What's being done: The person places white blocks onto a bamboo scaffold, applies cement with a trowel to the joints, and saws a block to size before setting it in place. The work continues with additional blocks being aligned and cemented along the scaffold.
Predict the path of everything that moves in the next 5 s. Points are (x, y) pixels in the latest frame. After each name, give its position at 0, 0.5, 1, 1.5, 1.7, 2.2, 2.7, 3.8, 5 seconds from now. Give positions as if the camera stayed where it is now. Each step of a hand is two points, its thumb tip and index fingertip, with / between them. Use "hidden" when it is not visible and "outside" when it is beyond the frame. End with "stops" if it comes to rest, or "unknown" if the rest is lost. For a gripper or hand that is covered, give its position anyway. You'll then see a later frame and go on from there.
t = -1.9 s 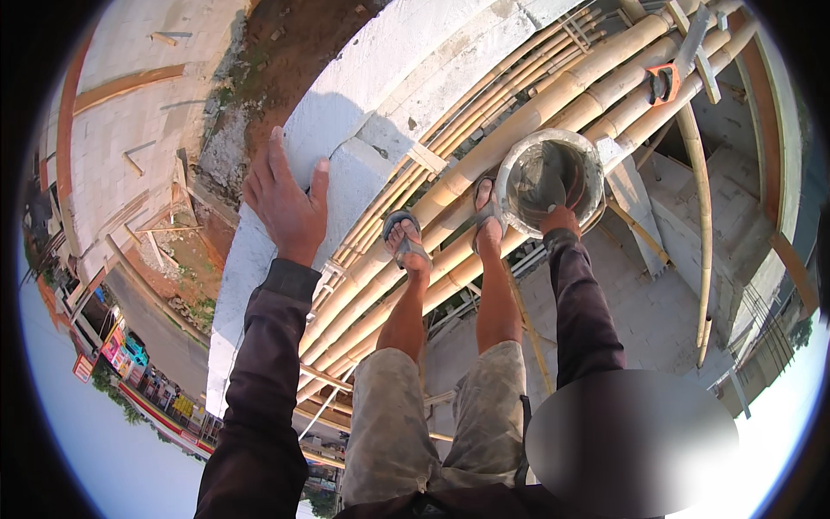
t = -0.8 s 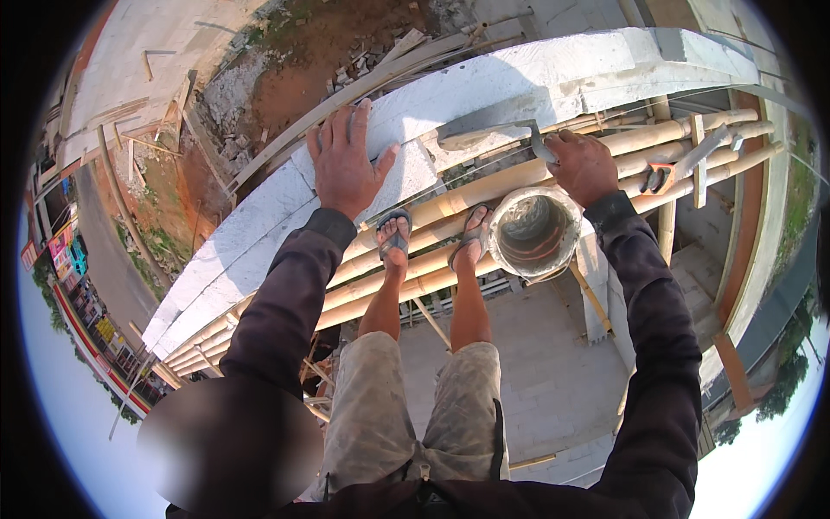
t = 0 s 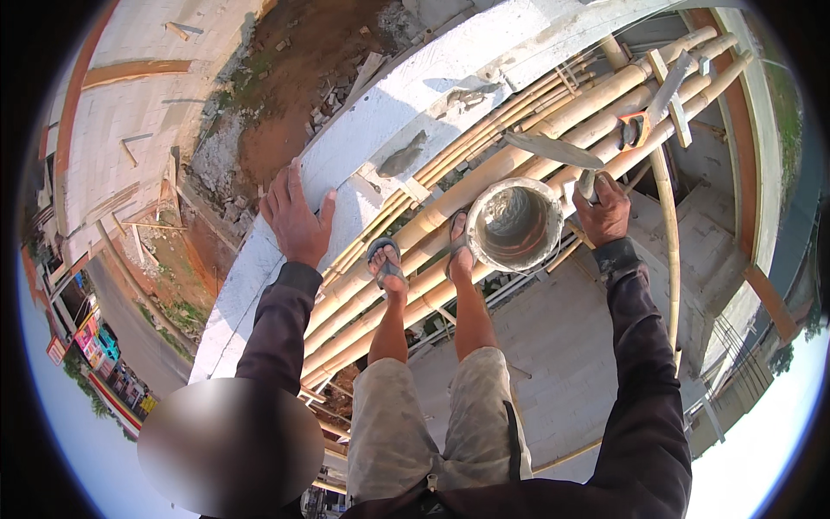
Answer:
metal cement trowel: (565, 156) (520, 220) (527, 246) (539, 238) (542, 201) (522, 52) (435, 136) (523, 247) (446, 134)
right hand: (576, 192)/(583, 179) (515, 241)/(519, 242) (516, 275)/(522, 273) (516, 264)/(528, 265) (520, 236)/(523, 235) (523, 91)/(513, 101) (428, 174)/(431, 187) (511, 274)/(519, 274) (436, 175)/(430, 174)

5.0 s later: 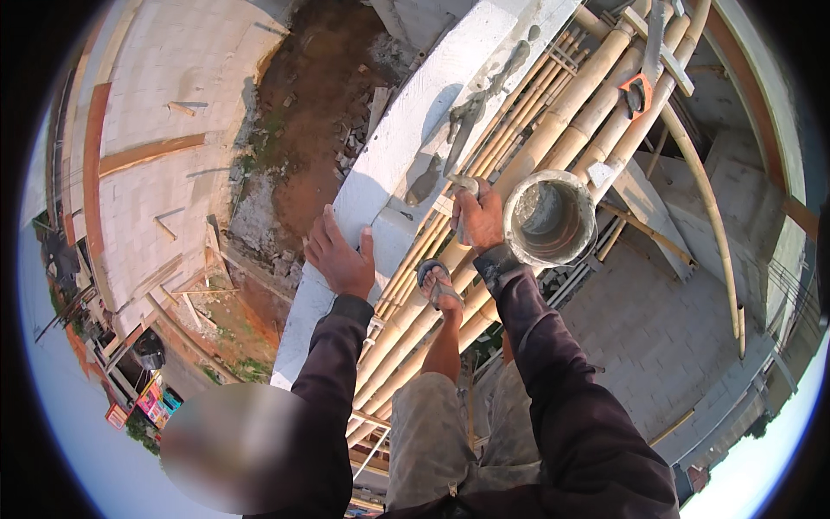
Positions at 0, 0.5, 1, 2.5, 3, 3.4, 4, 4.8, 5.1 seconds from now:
metal cement trowel: (458, 151) (468, 129) (546, 29) (441, 232) (517, 219) (550, 217) (556, 234) (440, 230) (489, 253)
left hand: (366, 229)/(327, 207) (366, 229)/(327, 208) (364, 233)/(325, 212) (370, 232)/(330, 210) (365, 229)/(327, 207) (357, 229)/(321, 207) (362, 228)/(322, 206) (409, 262)/(366, 231) (385, 246)/(349, 218)
right hand: (459, 191)/(454, 191) (473, 166)/(470, 169) (552, 46)/(549, 53) (440, 270)/(446, 263) (520, 255)/(529, 245) (555, 236)/(557, 236) (559, 265)/(563, 259) (446, 293)/(455, 280) (487, 315)/(497, 306)

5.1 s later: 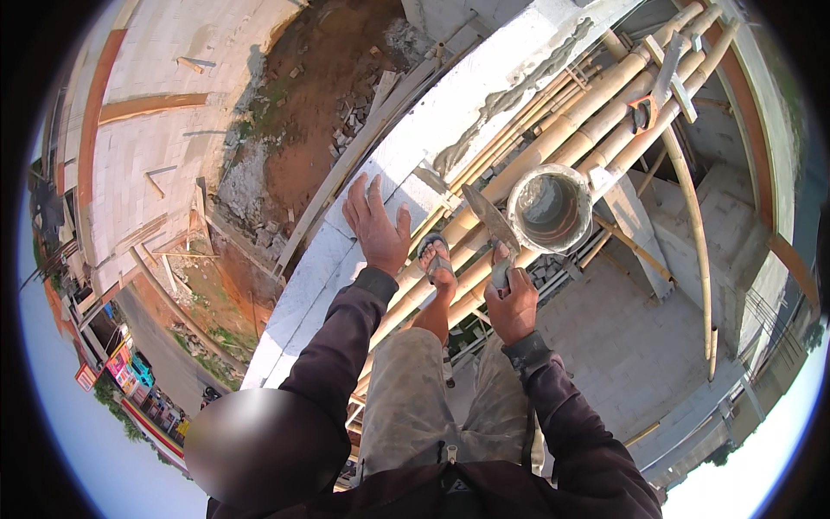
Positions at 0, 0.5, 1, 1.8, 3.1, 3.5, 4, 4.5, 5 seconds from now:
metal cement trowel: (495, 230) (552, 201) (562, 217) stops
long white concrete block: (568, 9) (568, 9) outside (574, 35) (509, 107) (550, 67) (525, 62) (503, 69) (483, 94)
left hand: (409, 205)/(380, 173) (451, 130)/(425, 83) (451, 137)/(425, 89) (396, 156)/(365, 126) (382, 203)/(359, 177) (485, 151)/(484, 101) (483, 144)/(468, 93) (481, 147)/(464, 95) unknown
right hand: (495, 281)/(505, 274) (566, 178)/(576, 177) outside (521, 83)/(565, 70) (429, 162)/(483, 134) (530, 187)/(539, 184) (556, 82)/(537, 82) (554, 80)/(531, 82) (513, 123)/(495, 130)

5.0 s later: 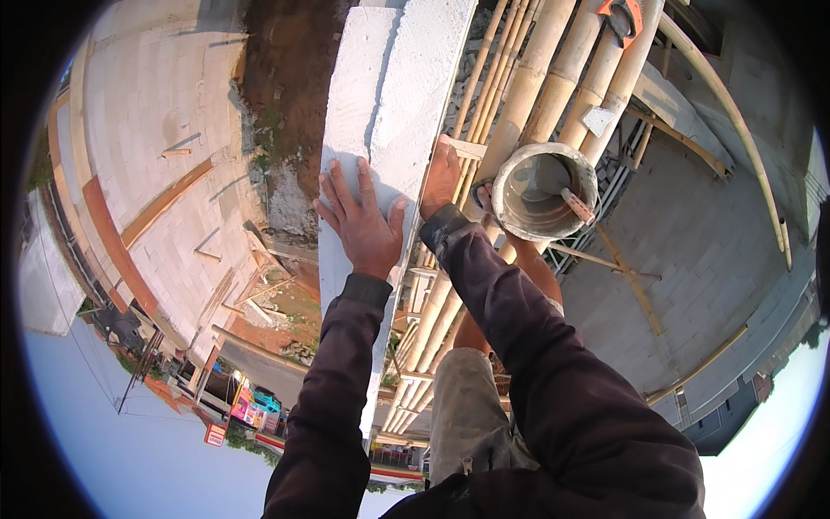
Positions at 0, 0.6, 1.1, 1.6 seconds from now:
long white concrete block: (418, 88) (444, 74) (481, 74) (481, 74)
right hand: (450, 132)/(442, 137) outside outside (397, 264)/(396, 250)

